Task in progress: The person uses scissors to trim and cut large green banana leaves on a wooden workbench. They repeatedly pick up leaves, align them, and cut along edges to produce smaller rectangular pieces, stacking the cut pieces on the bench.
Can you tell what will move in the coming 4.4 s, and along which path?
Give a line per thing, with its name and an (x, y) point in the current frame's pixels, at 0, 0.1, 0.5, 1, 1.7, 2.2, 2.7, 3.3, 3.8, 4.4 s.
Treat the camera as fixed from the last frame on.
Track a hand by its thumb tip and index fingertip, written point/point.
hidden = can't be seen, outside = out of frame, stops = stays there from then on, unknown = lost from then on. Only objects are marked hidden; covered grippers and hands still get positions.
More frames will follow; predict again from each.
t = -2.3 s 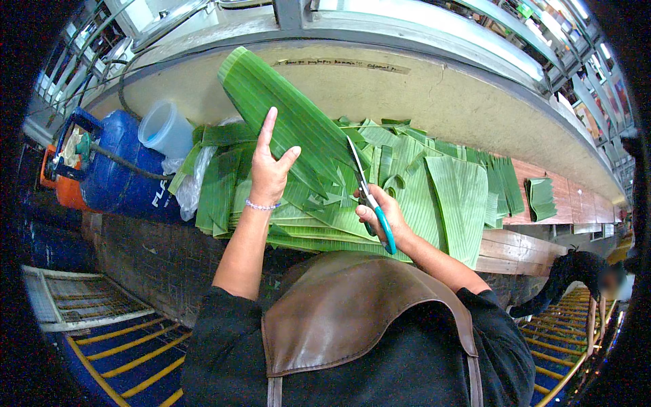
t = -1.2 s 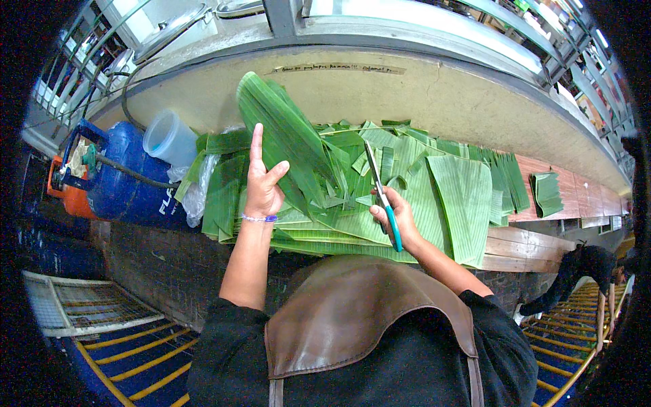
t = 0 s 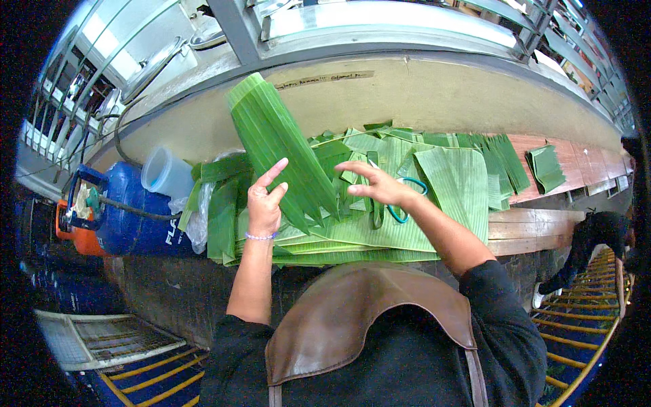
folded bundle of dark green banana leaves: (280, 151) (284, 151) (281, 145) (345, 129) (394, 94) (402, 175) (480, 189) (556, 155) (545, 164) (545, 164)
left hand: (286, 186)/(282, 162) (290, 180)/(285, 162) (281, 161)/(273, 147) (331, 169)/(335, 129) (371, 125)/(372, 90) (353, 171)/(377, 176) (389, 179)/(407, 187) (329, 214)/(336, 209) (306, 237)/(308, 230) (291, 251)/(292, 240)
right hand: (351, 193)/(344, 171) (339, 197)/(337, 187) (357, 205)/(360, 200) (346, 192)/(335, 181) (371, 209)/(374, 198) (480, 176)/(447, 165) (510, 224)/(503, 211) (543, 155)/(540, 155) (404, 209)/(402, 191) (408, 203)/(403, 178)

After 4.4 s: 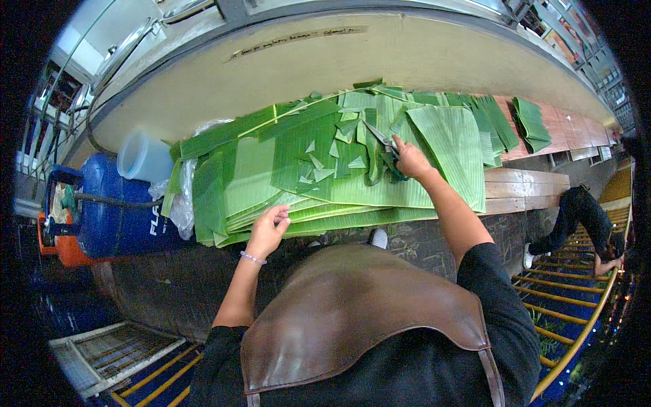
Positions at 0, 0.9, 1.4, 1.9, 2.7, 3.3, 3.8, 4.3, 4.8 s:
teal-handled scissors: (388, 149) (476, 187) (476, 166) (511, 155) (495, 166) (532, 173) (523, 177) (454, 199) (466, 242)
pale folded banana leaf piece: (451, 151) (444, 148) (451, 148) (491, 130) (498, 133) stops
large pale banana leaf sheet: (376, 173) (376, 173) (376, 173) (376, 173) (423, 137) (452, 121) (441, 101) (390, 119) (395, 146)
left hand: (287, 221)/(287, 209) (382, 215)/(389, 205) (394, 208)/(415, 186) (401, 197)/(414, 186) (392, 171)/(410, 155) (426, 94)/(425, 93) (402, 36)/(402, 30) (280, 116)/(301, 108) (273, 143)/(287, 137)
right hand: (403, 162)/(396, 136) (472, 196)/(478, 186) (474, 174)/(477, 163) (500, 149)/(508, 146) (490, 171)/(497, 158) (523, 170)/(534, 167) (512, 177)/(522, 170) (436, 208)/(455, 189) (459, 246)/(450, 245)

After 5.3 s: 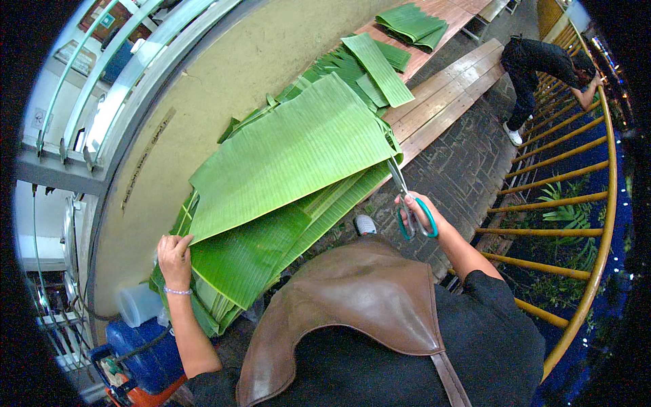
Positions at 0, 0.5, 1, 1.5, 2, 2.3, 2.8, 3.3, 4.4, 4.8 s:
teal-handled scissors: (407, 198) (407, 192) (378, 120) (349, 76) (373, 141) (384, 139) (292, 270) (271, 276) (280, 248) (273, 259)
large pale banana leaf sheet: (292, 156) (285, 156) (259, 143) (192, 129) (266, 164) (276, 166) stops
tapered banana leaf end piece: hidden hidden hidden hidden (193, 290) (199, 286) (198, 287) (196, 287) (93, 335) (197, 294)
left hand: (185, 246)/(188, 239) (180, 246)/(182, 238) (144, 228)/(145, 220) (87, 291)/(84, 278) (234, 272)/(230, 261) (239, 279)/(225, 266) (236, 292)/(230, 284) (232, 288)/(229, 282) (94, 351)/(92, 351) (232, 290)/(228, 285)
right hand: (405, 196)/(398, 203) (410, 189)/(396, 196) (376, 87)/(350, 109) (361, 36)/(315, 57) (364, 128)/(362, 140) (369, 137)/(376, 141) (288, 287)/(294, 273) (257, 275)/(272, 281) (272, 259)/(290, 255) (269, 274)/(282, 262)

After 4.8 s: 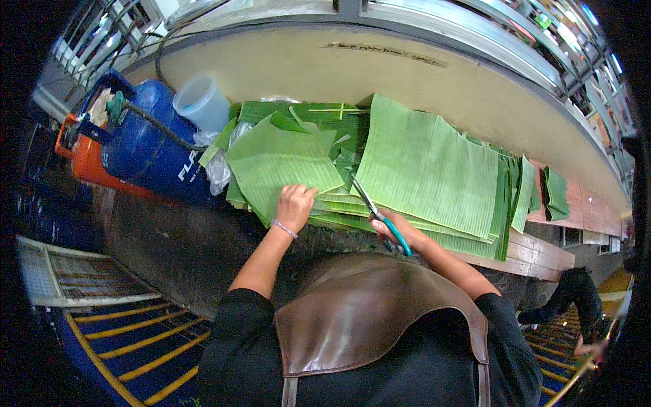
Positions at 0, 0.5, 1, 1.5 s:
teal-handled scissors: (378, 217) (361, 219) stops
tapered banana leaf end piece: (282, 163) (277, 165) (278, 163) (223, 142)
left hand: (312, 195)/(316, 189) (313, 198)/(315, 188) (315, 198)/(318, 190) (182, 127)/(178, 122)
right hand: (371, 223)/(374, 225) (354, 221)/(362, 230) (351, 212)/(357, 224) (345, 211)/(357, 222)

